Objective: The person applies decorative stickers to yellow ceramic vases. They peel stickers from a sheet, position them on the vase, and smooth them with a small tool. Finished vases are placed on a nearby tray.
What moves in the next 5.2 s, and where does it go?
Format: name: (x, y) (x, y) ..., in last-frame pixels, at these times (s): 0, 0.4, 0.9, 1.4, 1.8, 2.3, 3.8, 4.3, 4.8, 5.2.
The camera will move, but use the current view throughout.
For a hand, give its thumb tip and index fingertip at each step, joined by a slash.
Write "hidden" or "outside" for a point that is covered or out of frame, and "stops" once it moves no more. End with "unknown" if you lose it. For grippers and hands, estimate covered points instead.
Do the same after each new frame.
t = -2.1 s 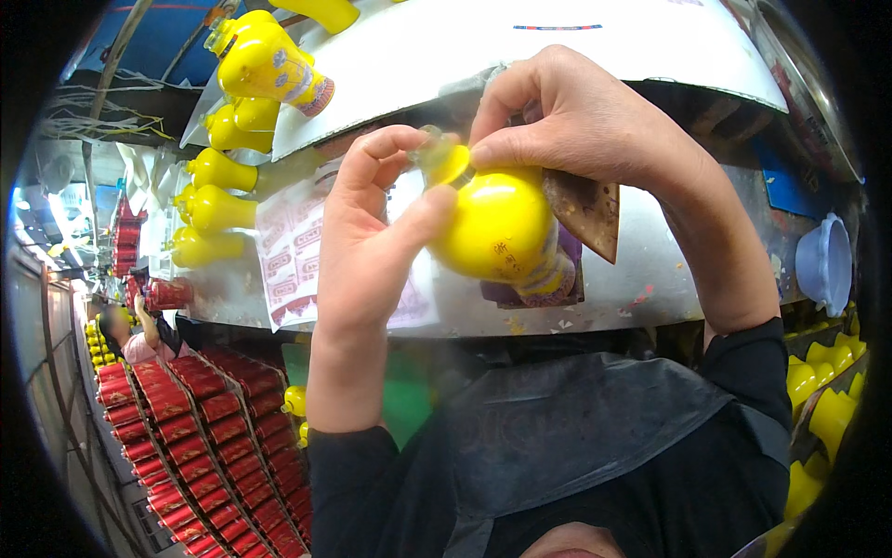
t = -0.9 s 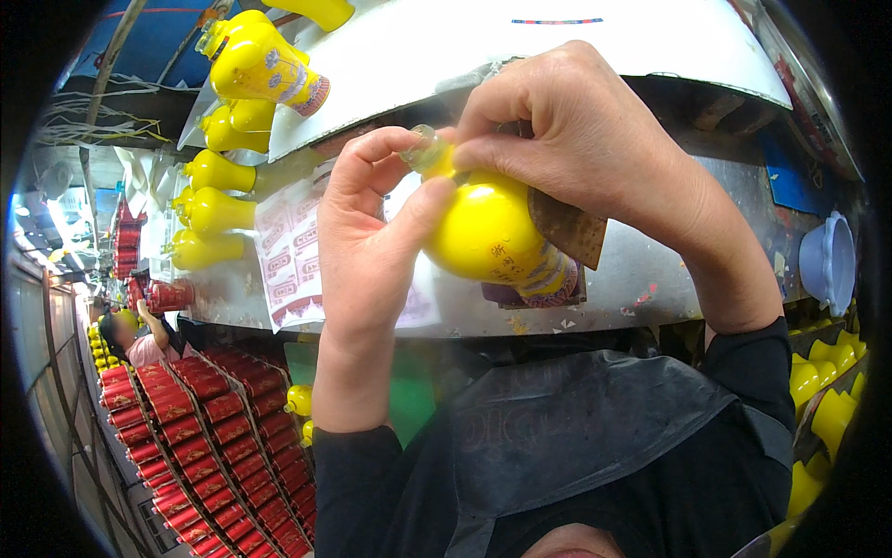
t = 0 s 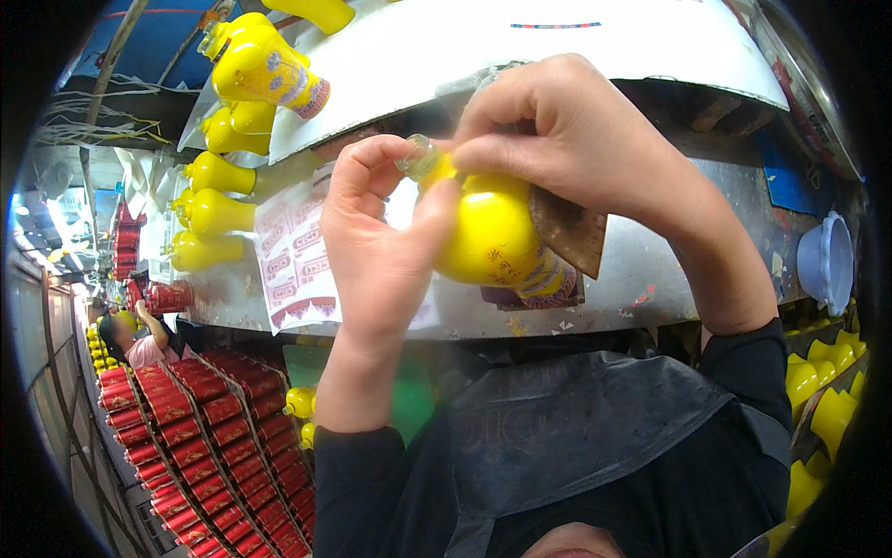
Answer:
yellow vase with decals: (495, 234) (498, 233) (491, 242) (480, 254) (496, 263) (501, 240) (537, 283) (539, 280) (517, 280) (545, 276)
brown scraper tool: (571, 232) (580, 223) (575, 254) (566, 280) (569, 267) hidden (616, 359) (617, 363) (554, 402) (576, 392)
left hand: (449, 185)/(415, 150) (450, 186)/(418, 152) (428, 191)/(425, 154) (408, 196)/(405, 163) (425, 209)/(424, 179) (441, 205)/(432, 193) (536, 222)/(520, 201) (539, 210)/(523, 191) (515, 185)/(494, 169) (488, 181)/(506, 176)
right hand: (468, 151)/(471, 140) (474, 157)/(475, 153) (463, 191)/(495, 154) (468, 203)/(485, 173) (485, 209)/(491, 188) (487, 297)/(478, 264) (593, 242)/(572, 198) (605, 240)/(583, 190) (552, 300)/(556, 253) (496, 334)/(491, 320)

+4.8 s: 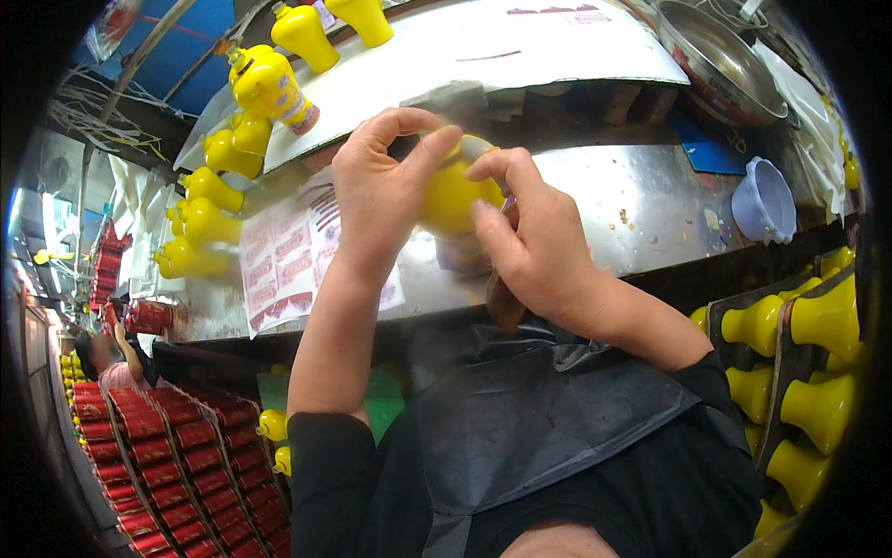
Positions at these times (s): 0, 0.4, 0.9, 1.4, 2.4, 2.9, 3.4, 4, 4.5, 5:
yellow vase with decals: (457, 198) (475, 185) (469, 215) (469, 190) (466, 211) (454, 223) (443, 223) (335, 437) (324, 476) (321, 456)
brown scraper tool: (505, 300) (521, 287) (542, 272) hidden hidden (535, 277) (524, 269) (464, 242) (430, 246) (453, 242)
left hand: (448, 131)/(437, 131) (429, 116)/(444, 131) (462, 169)/(456, 165) (451, 151)/(447, 145) (468, 124)/(449, 134) (441, 139)/(414, 138) (404, 175)/(388, 176) (307, 425)/(308, 439) (310, 481)/(317, 487) (314, 460)/(318, 469)
right hand: (484, 207)/(481, 172) (448, 246)/(441, 224) (506, 186)/(500, 175) (464, 233)/(451, 210) (480, 226)/(464, 210) (466, 221)/(461, 199) (438, 185)/(426, 170) (388, 195)/(393, 222) (364, 229)/(374, 240) (398, 229)/(405, 236)

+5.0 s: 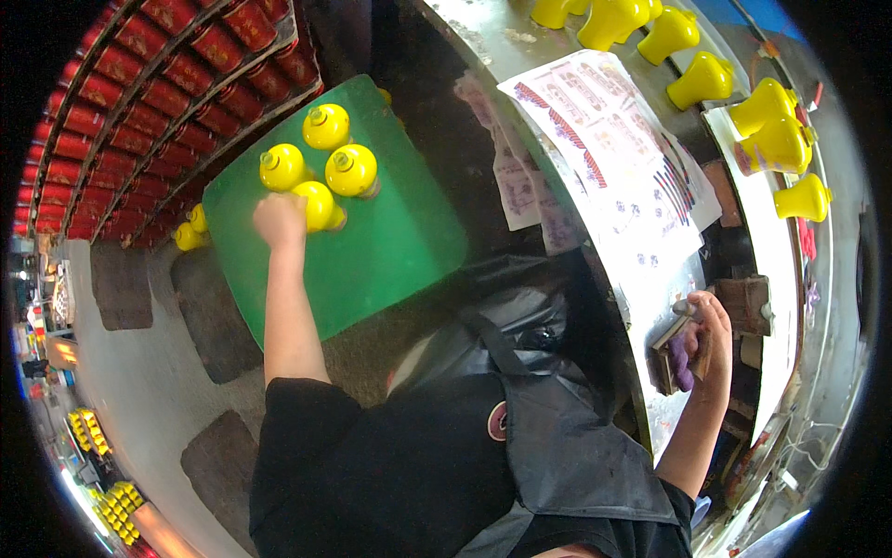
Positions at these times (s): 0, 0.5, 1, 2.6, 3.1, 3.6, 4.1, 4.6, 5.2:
plain yellow vase: (613, 17) (613, 17) (584, 8) (707, 322) (709, 321) (714, 326) (718, 330) (719, 329) (729, 337)
brown scraper tool: (702, 354) (694, 376) (695, 418) (678, 394) (678, 397) (732, 360) (748, 352) (733, 357) (722, 370)
translucent white backing sheet: (775, 341) (775, 341) (775, 341) (775, 341) (775, 341) (776, 338) (780, 319) (776, 347) (779, 335)
left hand: (302, 199)/(291, 209) (488, 47)/(486, 45) outside (721, 327)/(720, 303) (710, 331)/(715, 288) (705, 335)/(718, 286) (702, 339)/(717, 292) (700, 337)/(712, 288) (709, 332)/(723, 283)
right hand: (701, 297)/(692, 299) (702, 315)/(691, 319) (708, 366)/(700, 365) (708, 355)/(717, 338) (707, 356)/(716, 341) (754, 336)/(759, 333) (779, 344)/(775, 341) (754, 333)/(756, 331) (746, 341)/(756, 332)

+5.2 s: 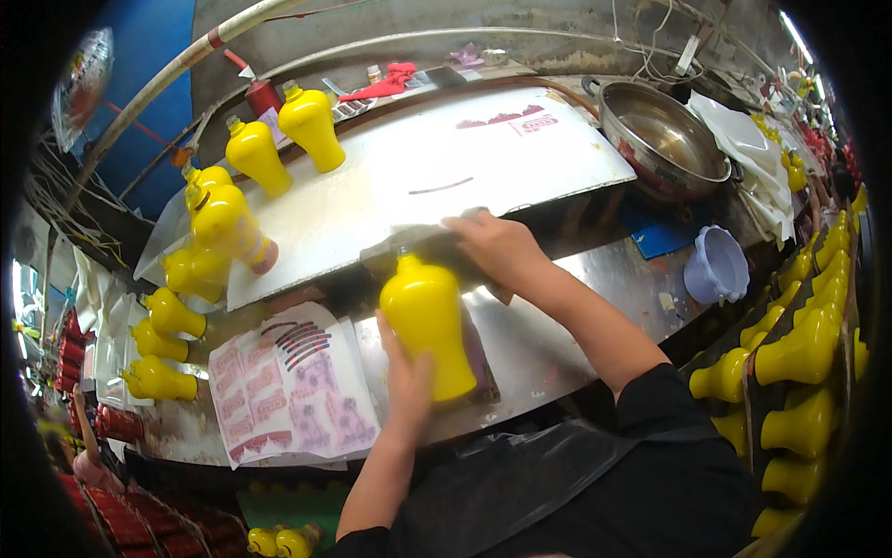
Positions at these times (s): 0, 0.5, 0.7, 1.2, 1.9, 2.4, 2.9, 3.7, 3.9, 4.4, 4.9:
brown scraper tool: (499, 287) (580, 381) (581, 396) (487, 466) hidden hidden hidden (408, 436) (385, 380) (376, 321) (406, 445)
left hand: (426, 346)/(380, 310) (418, 338)/(404, 306) (424, 361)/(408, 331) (333, 463)/(327, 451) (338, 473)/(338, 462) (343, 471)/(343, 461) (340, 472)/(340, 461) (339, 426)/(336, 406) (343, 427)/(340, 408) (345, 426)/(344, 406) (294, 443)/(296, 432)
right hand: (467, 244)/(456, 227) (550, 332)/(542, 331) (548, 352)/(536, 348) (438, 444)/(428, 434) (414, 423)/(414, 420) (401, 422)/(400, 417) (343, 386)/(343, 377) (358, 411)/(363, 403) (337, 351)/(340, 335) (353, 306)/(362, 308) (365, 437)/(353, 415)

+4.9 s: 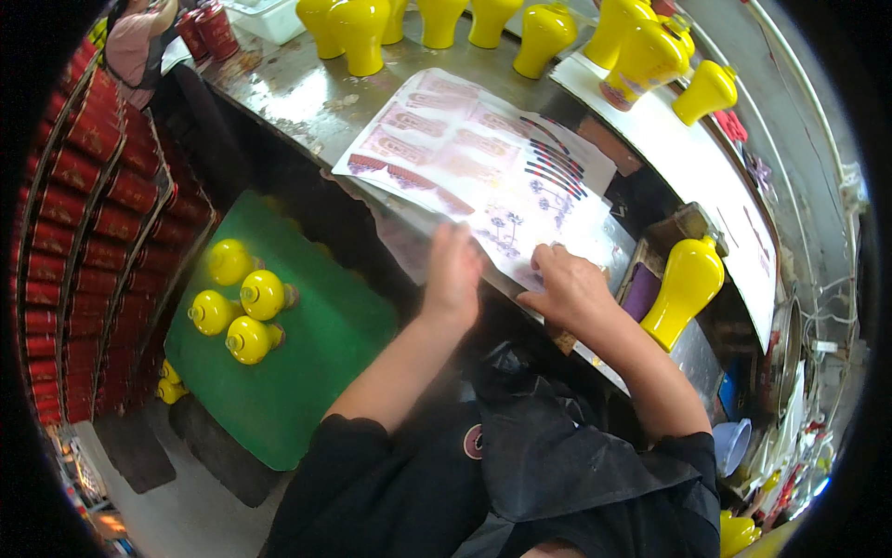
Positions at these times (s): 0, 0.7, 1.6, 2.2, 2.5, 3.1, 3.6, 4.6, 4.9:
brown scraper tool: (560, 335) (561, 317) (390, 177) (480, 196) (538, 192) (498, 241) (492, 263) hidden hidden
decal sheet with labels, flowers and strips: (474, 170) (472, 173) (500, 173) (482, 156) (482, 171) (498, 169) (506, 169) (507, 194) (503, 199)
left hand: (460, 223)/(467, 216) (386, 158)/(372, 137) (391, 150)/(377, 128) (367, 147)/(368, 132) (365, 152)/(368, 138) (474, 121)/(430, 98) (459, 151)/(444, 115) (425, 151)/(423, 115) (365, 189)/(375, 165)
right hand: (529, 291)/(542, 265) (521, 274)/(529, 256) (388, 131)/(394, 138) (460, 151)/(455, 166) (516, 134)/(507, 146) (477, 172)/(471, 187) (461, 203)/(463, 219) (524, 103)/(509, 90) (549, 127)/(530, 107)

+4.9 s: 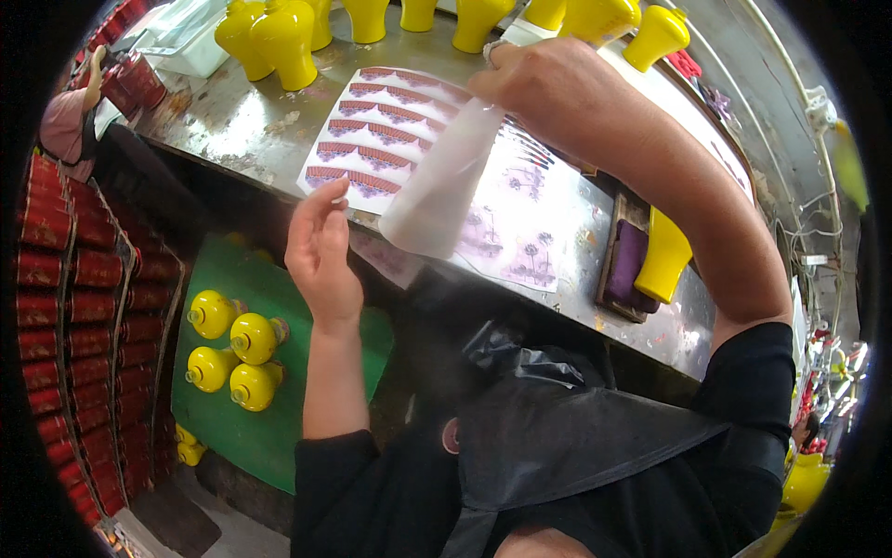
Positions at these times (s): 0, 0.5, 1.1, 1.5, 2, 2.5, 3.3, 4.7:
decal sheet with labels, flowers and strips: (474, 188) (534, 172) (691, 87) (752, 152) (737, 172) (718, 181) (713, 178) (732, 195)
left hand: (331, 215)/(335, 186) (555, 327)/(576, 299) (618, 181)/(629, 180) (633, 139)/(634, 118) (690, 107)/(689, 96) (662, 119)/(663, 116) (668, 127)/(671, 121) (334, 245)/(330, 228)
right hand: (511, 106)/(487, 89) (637, 35)/(635, 47) unknown

